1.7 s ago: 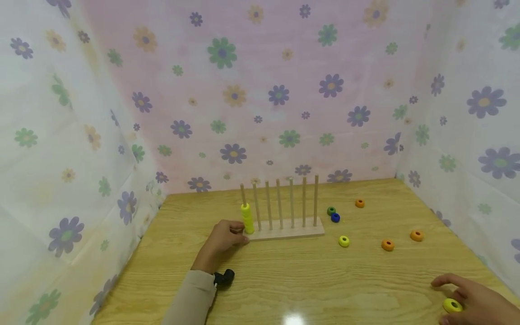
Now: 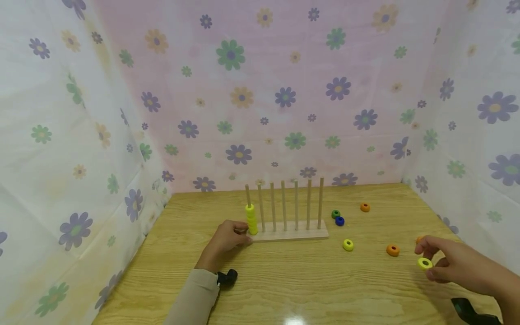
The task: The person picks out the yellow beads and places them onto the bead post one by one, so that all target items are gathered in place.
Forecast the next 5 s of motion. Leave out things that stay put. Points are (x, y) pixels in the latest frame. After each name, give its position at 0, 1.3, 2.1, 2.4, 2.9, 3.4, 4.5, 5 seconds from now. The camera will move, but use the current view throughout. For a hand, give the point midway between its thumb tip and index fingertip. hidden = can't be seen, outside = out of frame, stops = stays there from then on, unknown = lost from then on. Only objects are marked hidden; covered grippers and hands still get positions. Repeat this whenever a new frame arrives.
yellow ring bead: (425, 264) (372, 212) (335, 193) (322, 188) (295, 183) (278, 179) (249, 181) (245, 183)
right hand: (426, 264) (374, 215) (337, 196) (325, 191) (299, 186) (282, 180) (254, 181) (250, 183)

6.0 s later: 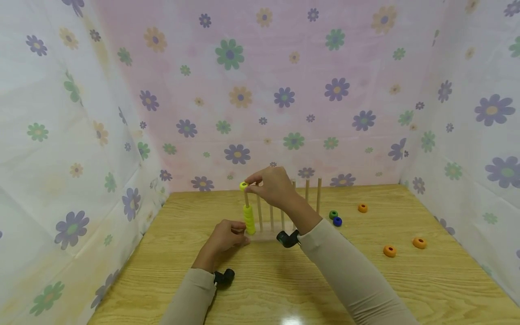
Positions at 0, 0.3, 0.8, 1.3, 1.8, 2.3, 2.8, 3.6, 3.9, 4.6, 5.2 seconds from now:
yellow ring bead: (244, 187) (245, 196) (247, 203) stops
right hand: (248, 188) (250, 187) (258, 184) (274, 186) (295, 192) (317, 200) (332, 222) (348, 239) (351, 244) stops

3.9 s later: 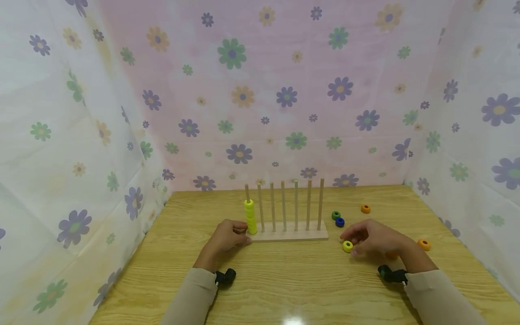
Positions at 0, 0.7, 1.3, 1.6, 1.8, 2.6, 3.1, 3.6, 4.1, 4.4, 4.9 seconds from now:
yellow ring bead: (348, 246) (348, 247) (348, 247) (347, 246) (347, 246) (345, 239) (333, 224) (329, 215) (330, 209) (326, 207) (313, 199)
right hand: (353, 245) (355, 248) (355, 249) (354, 248) (354, 247) (351, 239) (338, 225) (335, 216) (334, 212) (331, 208) (318, 201)

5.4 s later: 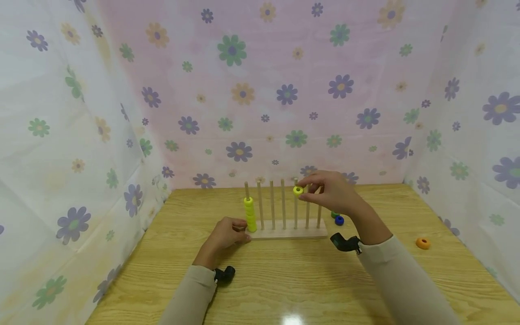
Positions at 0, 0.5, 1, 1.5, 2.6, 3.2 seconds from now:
yellow ring bead: (298, 190) (289, 186) (276, 184) (269, 182) (252, 182) hidden
right hand: (303, 194) (292, 190) (281, 188) (275, 184) (258, 184) unknown

